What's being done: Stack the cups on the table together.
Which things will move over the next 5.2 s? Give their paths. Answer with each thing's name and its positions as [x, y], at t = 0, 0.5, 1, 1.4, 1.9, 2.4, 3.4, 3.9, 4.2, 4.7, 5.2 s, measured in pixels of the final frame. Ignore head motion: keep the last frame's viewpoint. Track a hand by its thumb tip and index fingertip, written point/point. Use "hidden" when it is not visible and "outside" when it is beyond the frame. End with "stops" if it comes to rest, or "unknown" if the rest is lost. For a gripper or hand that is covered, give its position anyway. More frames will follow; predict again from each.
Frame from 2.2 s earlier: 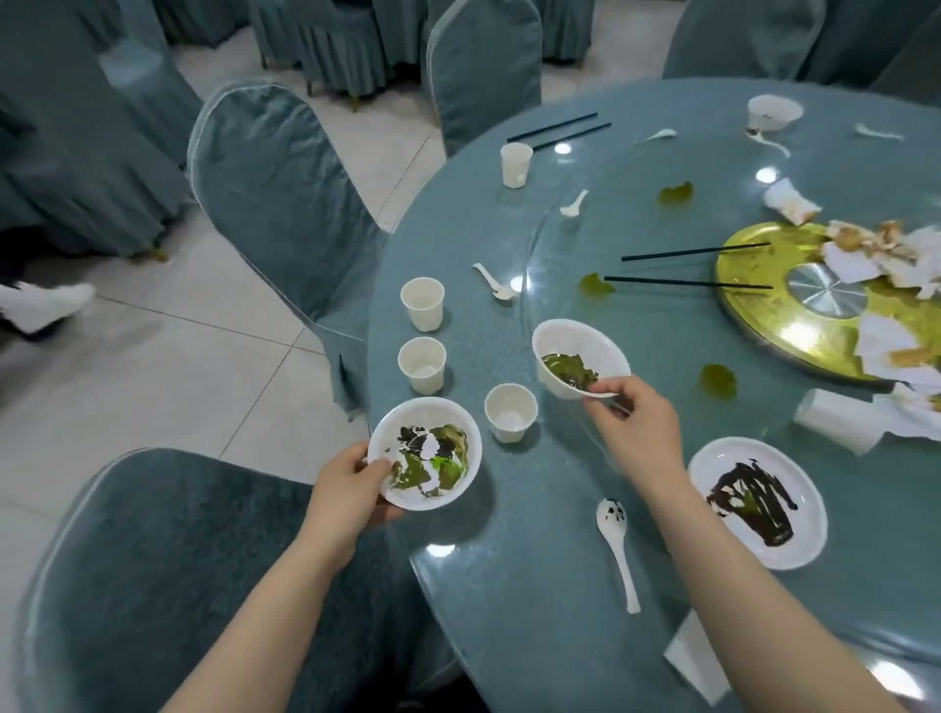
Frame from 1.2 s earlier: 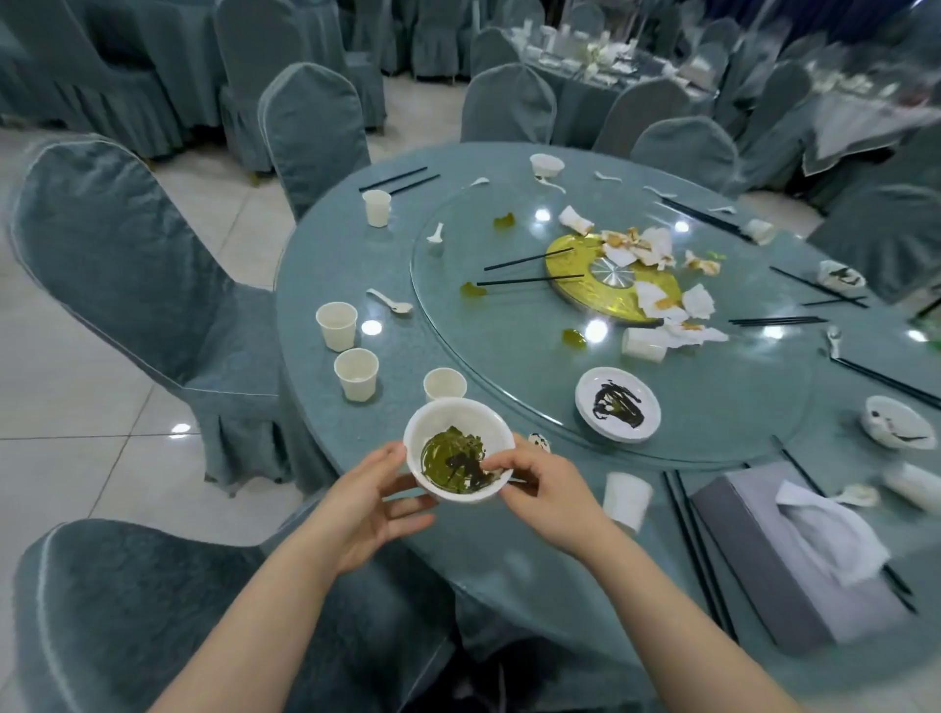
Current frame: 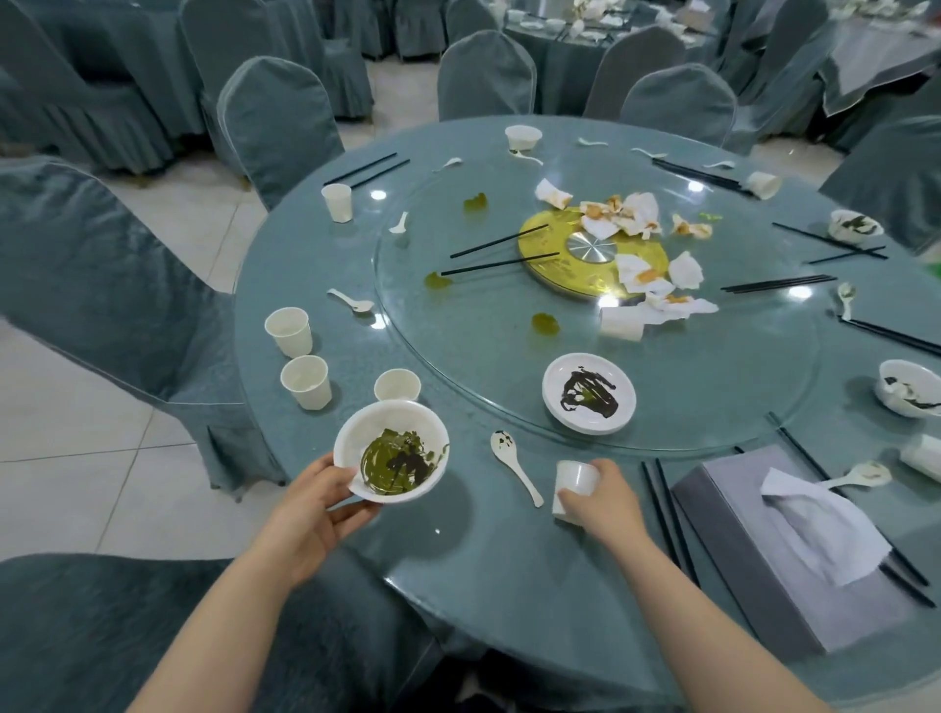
white paper cup: [573, 490] [444, 370] [398, 387] [316, 408] outside outside [273, 331] [321, 371] [315, 365] [292, 301] [272, 279]
white paper cup: [397, 388] [397, 388] [397, 388] [311, 433] outside outside [245, 327] hidden hidden hidden hidden
white paper cup: [290, 331] [290, 331] [290, 331] [290, 331] [290, 331] [290, 331] [290, 331] [290, 331] [290, 331] [290, 331] [258, 294]
white bowl with green sauce: [391, 451] [305, 432] [217, 436] [0, 490] outside outside [98, 215] [201, 228] [217, 231] [196, 217] [150, 191]
left hand: [358, 473]/[365, 454] [274, 461]/[278, 443] [187, 475]/[183, 449] outside outside outside [64, 225]/[86, 227] [174, 232]/[185, 235] [193, 234]/[201, 237] [166, 217]/[183, 223] [114, 191]/[142, 202]
right hand: [564, 493]/[584, 469] [440, 397]/[450, 388] [395, 417]/[405, 407] [321, 440]/[330, 431] outside outside [249, 339]/[285, 322] [295, 373]/[340, 361] [284, 370]/[337, 351] [264, 312]/[316, 280] [247, 296]/[284, 257]

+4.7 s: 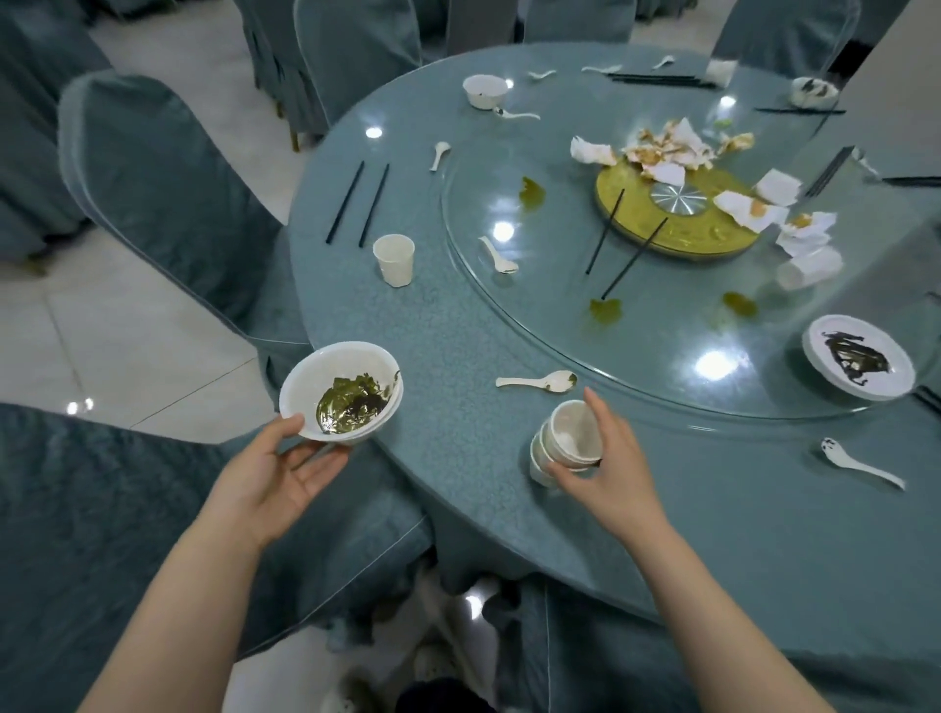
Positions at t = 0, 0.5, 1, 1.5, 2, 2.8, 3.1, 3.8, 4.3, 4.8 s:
white paper cup: [575, 434] [532, 420] [283, 413] outside outside [52, 154] [151, 150] [392, 221] [378, 227] [220, 63]
white paper cup: [544, 463] [501, 447] [251, 457] outside outside [53, 193] [150, 187] hidden hidden hidden
white paper cup: [394, 259] [394, 259] [394, 259] [394, 259] [394, 259] [394, 259] [394, 259] [394, 259] [366, 248] [220, 104]
white bowl with green sauce: [341, 391] [254, 392] outside outside outside outside outside [201, 40] [219, 49] outside
left hand: [310, 418]/[318, 408] [215, 428]/[237, 414] outside outside outside outside outside [172, 38]/[193, 48] [190, 45]/[211, 58] outside
right hand: [546, 468]/[582, 391] [499, 458]/[533, 384] [261, 473]/[280, 389] outside outside [26, 172]/[73, 151] [131, 164]/[164, 153] [365, 220]/[396, 231] [351, 228]/[385, 232] [207, 85]/[219, 62]

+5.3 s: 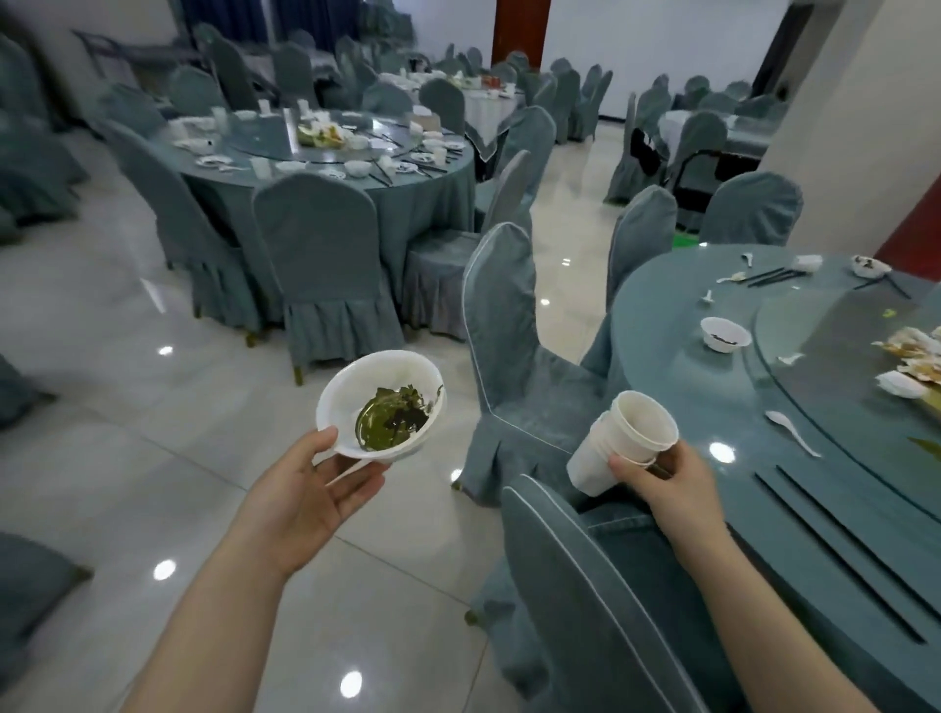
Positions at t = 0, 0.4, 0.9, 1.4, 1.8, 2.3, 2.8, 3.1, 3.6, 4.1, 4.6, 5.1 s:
white paper cup: [640, 425] [541, 348] [574, 278] [634, 285] [713, 320] [769, 355] [772, 360] [772, 361] [730, 301] [596, 211] [522, 162] [545, 170]
white paper cup: [590, 469] [508, 388] [544, 308] [601, 309] [673, 337] hidden hidden hidden [703, 311] [569, 230] [504, 185] [527, 190]
white bowl with green sauce: [381, 406] [319, 327] [429, 218] [526, 196] [616, 234] [694, 301] [726, 329] [720, 331] [671, 283] [546, 191] [470, 153] [490, 154]
left hand: [343, 431]/[359, 425] [290, 344]/[300, 343] [404, 216]/[412, 219] [506, 191]/[514, 196] [596, 228]/[603, 229] [674, 294]/[683, 293] [708, 320]/[714, 319] [703, 330]/[712, 318] [653, 280]/[662, 274] [528, 193]/[535, 187] [454, 154]/[460, 145] [477, 153]/[483, 146]
right hand: [608, 462]/[629, 431] [518, 376]/[534, 352] [550, 293]/[567, 281] [607, 295]/[629, 288] [681, 324]/[704, 324] [739, 353]/[773, 352] [744, 366]/[784, 350] [744, 365]/[783, 352] [703, 302]/[730, 302] [575, 226]/[591, 209] [504, 180]/[518, 161] [528, 180]/[545, 170]

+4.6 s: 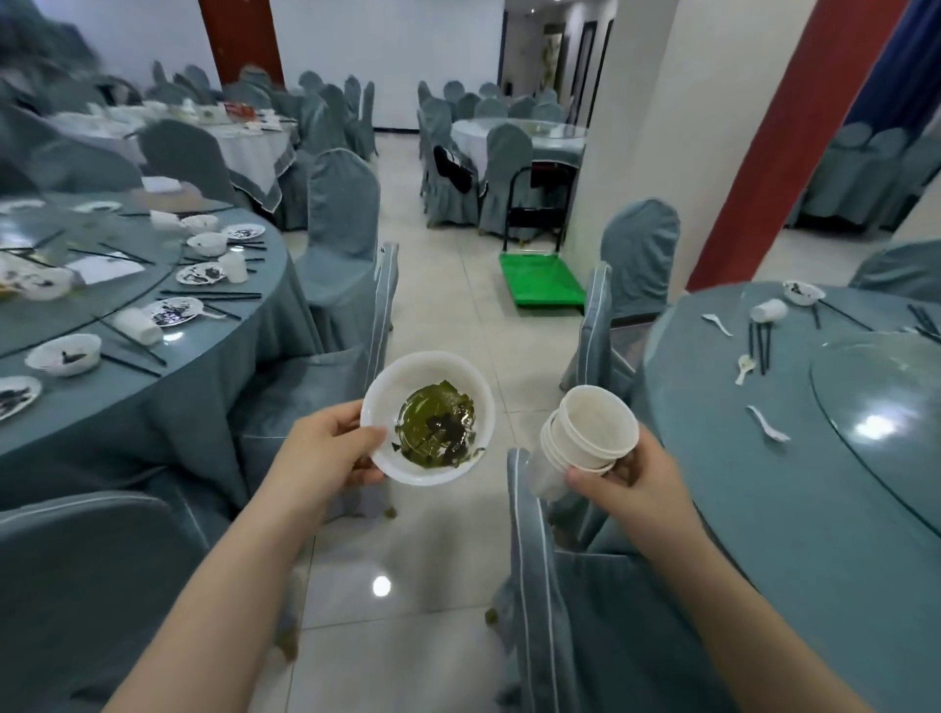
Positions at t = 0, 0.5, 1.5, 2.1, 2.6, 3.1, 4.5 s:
white paper cup: [594, 426] [561, 360] [613, 264] [681, 232] [696, 227] [731, 236] [800, 295]
white paper cup: [548, 473] [523, 392] [575, 281] [650, 246] [670, 238] [707, 243] [777, 293]
white bowl with green sauce: [428, 418] [411, 329] [513, 226] [595, 196] [638, 192] [705, 200] [805, 290]
left hand: [381, 431]/[396, 408] [381, 339]/[390, 322] [495, 236]/[501, 228] [580, 204]/[584, 197] [625, 196]/[628, 194] [692, 198]/[696, 201] [796, 281]/[794, 288]
right hand: [564, 479]/[583, 426] [532, 388]/[557, 359] [588, 278]/[607, 267] [660, 242]/[676, 232] [677, 233]/[692, 230] [711, 240]/[725, 241] [778, 292]/[796, 297]

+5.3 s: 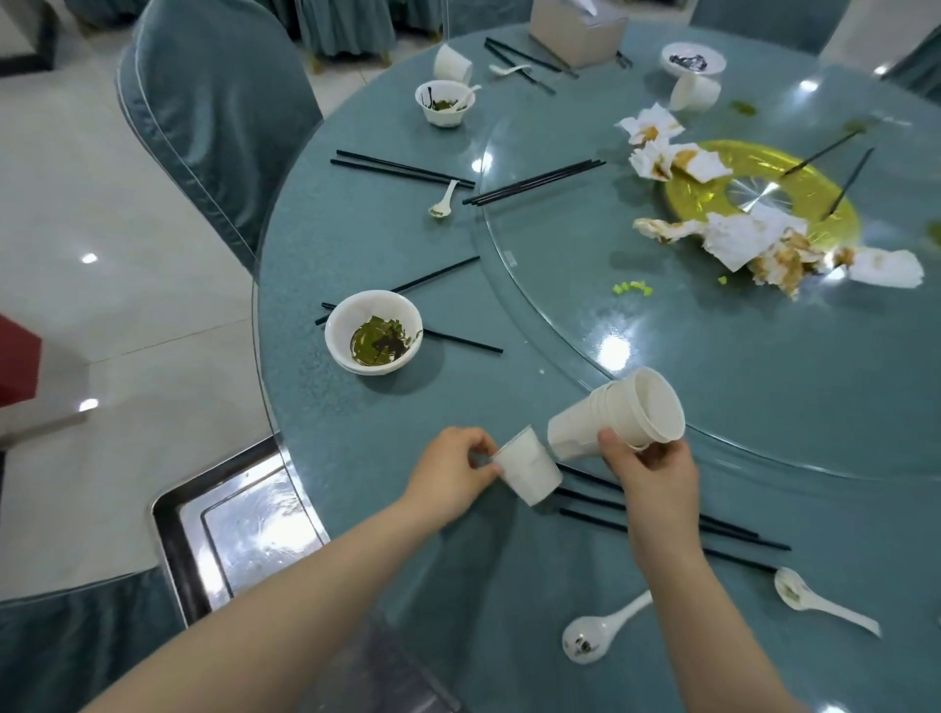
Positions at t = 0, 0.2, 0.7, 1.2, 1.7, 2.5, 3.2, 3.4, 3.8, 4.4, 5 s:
white paper cup: [648, 407] [667, 411] [609, 428] [492, 425] [372, 485] hidden outside outside outside [122, 114] [297, 157]
white paper cup: [572, 432] [578, 433] [532, 459] hidden hidden hidden hidden hidden hidden hidden hidden
white paper cup: [528, 466] [519, 452] [497, 460] [479, 489] [318, 576] hidden outside outside outside [71, 148] [246, 160]
left hand: [503, 465]/[496, 461] [500, 461]/[500, 457] [491, 484]/[493, 458] [366, 501]/[370, 464] outside unknown
right hand: [600, 433]/[628, 405] [616, 436]/[643, 410] [559, 471]/[587, 432] [464, 472]/[497, 419] [323, 559]/[363, 493] unknown

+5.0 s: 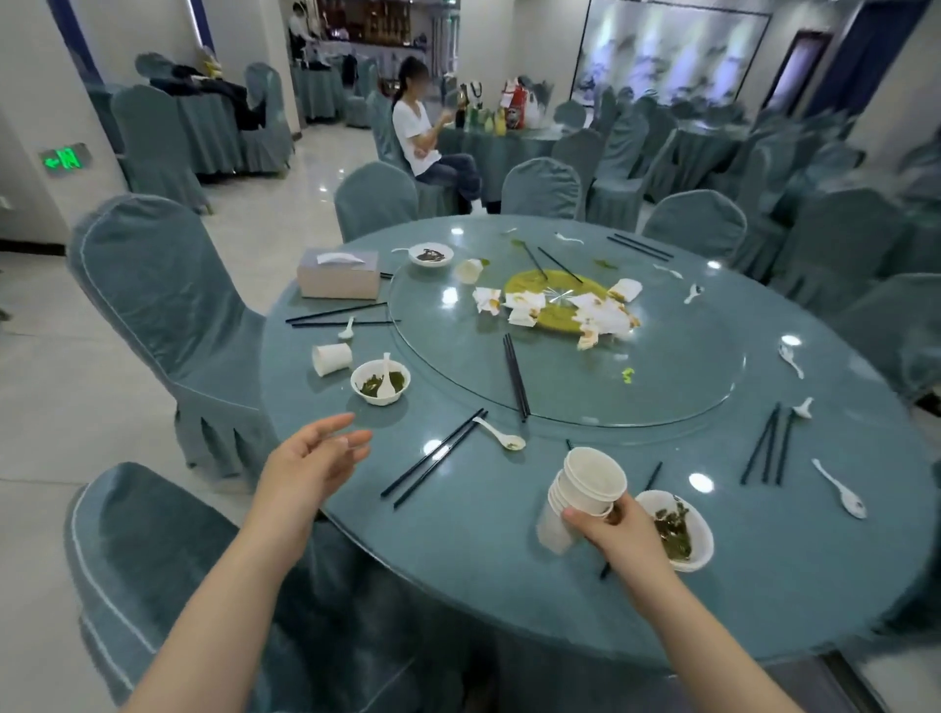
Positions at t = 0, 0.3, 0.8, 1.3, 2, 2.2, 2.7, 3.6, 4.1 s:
white paper cup: [593, 479] [592, 453] [590, 396] [572, 403] stops
white paper cup: [557, 531] [559, 495] [561, 439] stops
white bowl with green and dark sauce: [379, 381] [379, 381] [379, 381] [379, 381] [379, 381] [381, 378] [445, 386] [565, 446] [684, 538]
white soup spoon: [385, 381] [385, 381] [385, 381] [385, 381] [385, 381] [387, 380] [451, 392] [590, 457] [715, 553]
left hand: [343, 439]/[354, 416] [364, 414]/[376, 398] [404, 398]/[400, 389] [402, 410]/[386, 407] [387, 391]/[386, 400] [381, 384]/[382, 391] [423, 389]/[427, 381] [539, 431]/[551, 421] [568, 459]/[578, 459]
right hand: [562, 515]/[578, 488] [561, 480]/[580, 462] [565, 420]/[578, 406] [556, 431]/[568, 408] [556, 379]/[564, 349] [541, 371]/[545, 346] [511, 386]/[507, 368] [587, 458]/[595, 434] [705, 559]/[716, 555]

